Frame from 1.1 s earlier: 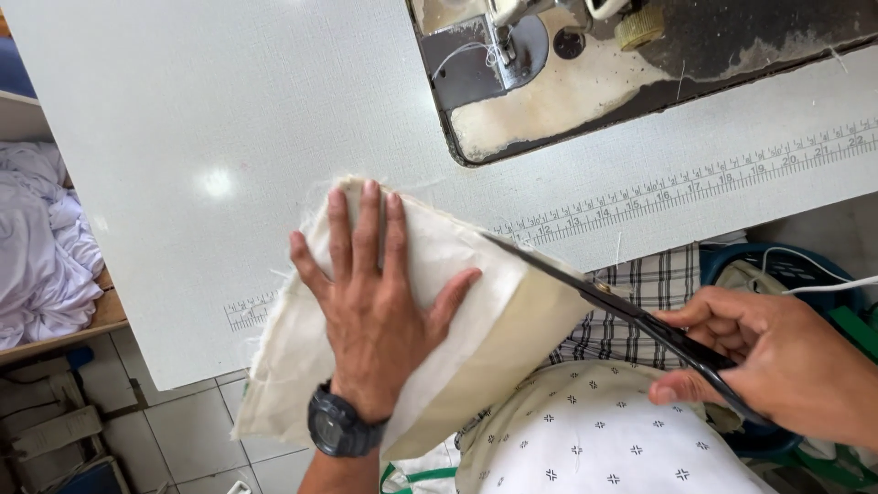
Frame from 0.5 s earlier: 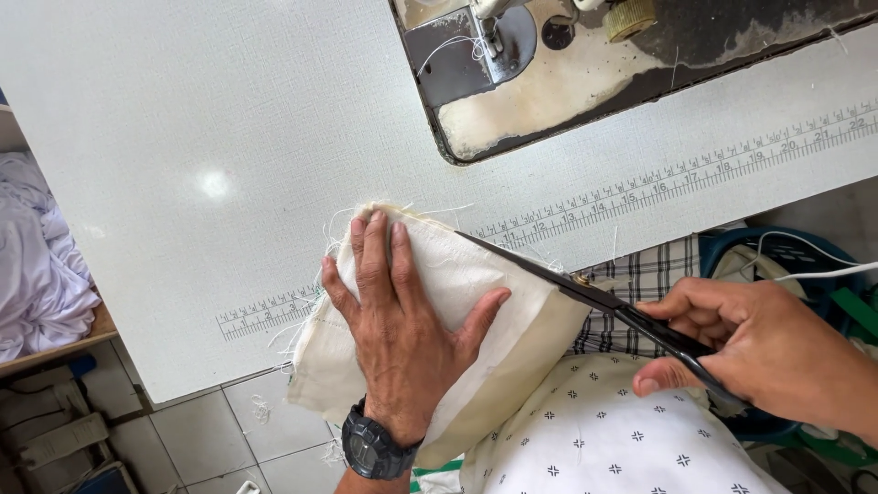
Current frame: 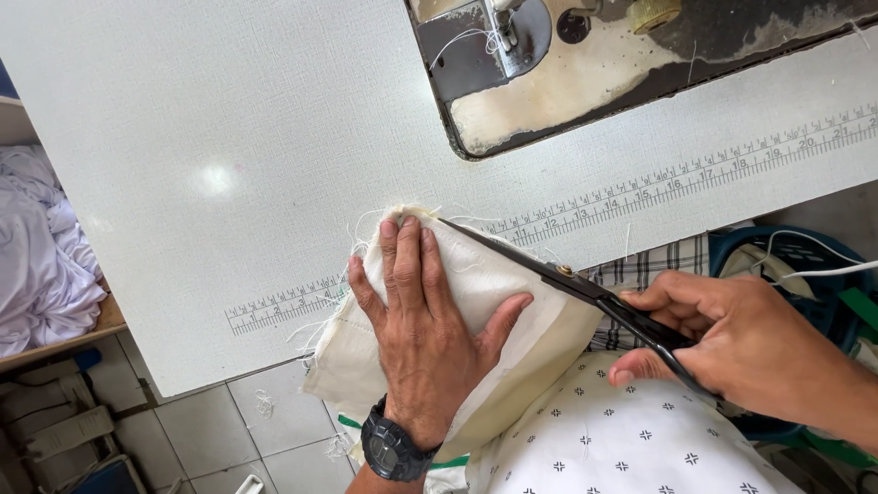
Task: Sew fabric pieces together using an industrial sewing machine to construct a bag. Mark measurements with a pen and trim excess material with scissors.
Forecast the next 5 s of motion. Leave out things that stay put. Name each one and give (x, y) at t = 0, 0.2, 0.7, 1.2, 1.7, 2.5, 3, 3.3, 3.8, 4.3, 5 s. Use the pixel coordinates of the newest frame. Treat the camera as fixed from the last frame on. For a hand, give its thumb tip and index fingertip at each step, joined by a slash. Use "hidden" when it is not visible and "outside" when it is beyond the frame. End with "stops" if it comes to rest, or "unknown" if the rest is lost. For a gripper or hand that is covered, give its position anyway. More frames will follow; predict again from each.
cream and white fabric panel: (446, 336) (448, 336) (448, 332) (447, 339) (452, 333) (402, 306) (403, 316) (398, 316) (369, 298) (231, 197) (233, 209)
large black scissors: (579, 285) (573, 286) (552, 272) (529, 264) (702, 198) (652, 299) (663, 306) (648, 301) (662, 285) (690, 245) (725, 198)
left hand: (529, 294)/(427, 231) (530, 293)/(428, 235) (533, 292)/(434, 238) (537, 294)/(439, 239) (509, 284)/(426, 224) (469, 272)/(503, 221) (470, 281)/(478, 186) (469, 277)/(437, 202) (419, 243)/(378, 174) (370, 133)/(381, 91) (375, 195)/(255, 145)
right hand: (615, 380)/(614, 314) (602, 388)/(607, 316) (581, 370)/(585, 313) (552, 358)/(603, 324) (725, 323)/(732, 253) (705, 412)/(689, 317) (730, 402)/(701, 316) (690, 358)/(674, 325) (699, 391)/(694, 309) (715, 358)/(728, 266) (739, 316)/(757, 234)

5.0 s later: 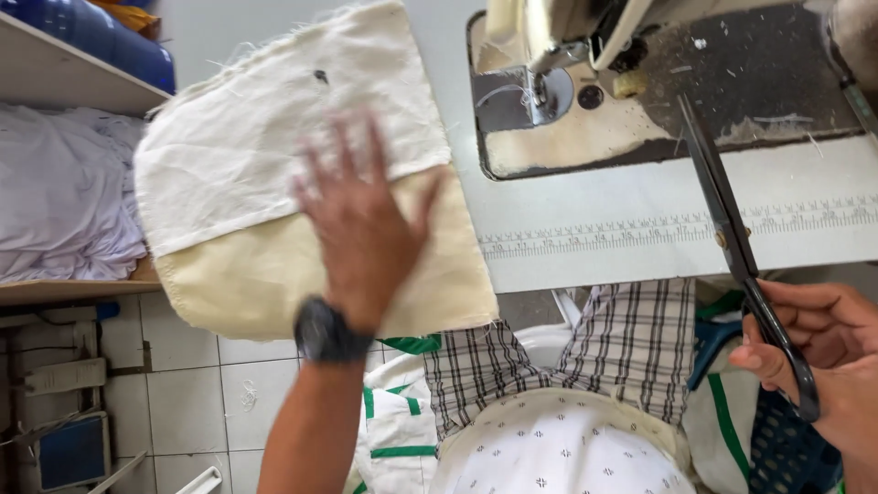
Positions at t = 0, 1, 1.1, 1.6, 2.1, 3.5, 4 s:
cream and white fabric panel: (313, 178) (310, 202) (305, 212) stops
large black scissors: (735, 244) (710, 226) (743, 231) (731, 133) (727, 133) (716, 201) (567, 249)
left hand: (444, 175)/(368, 113) (496, 324)/(426, 239) (449, 359)/(425, 280) (427, 401)/(411, 323) (427, 258)/(416, 261) (417, 260)/(420, 273) (418, 264)/(417, 273)
right hand: (737, 350)/(761, 281) (696, 321)/(738, 269) (710, 289)/(759, 233) (740, 217)/(752, 158) (719, 202)/(746, 153) (618, 181)/(607, 168) (460, 252)/(483, 239)

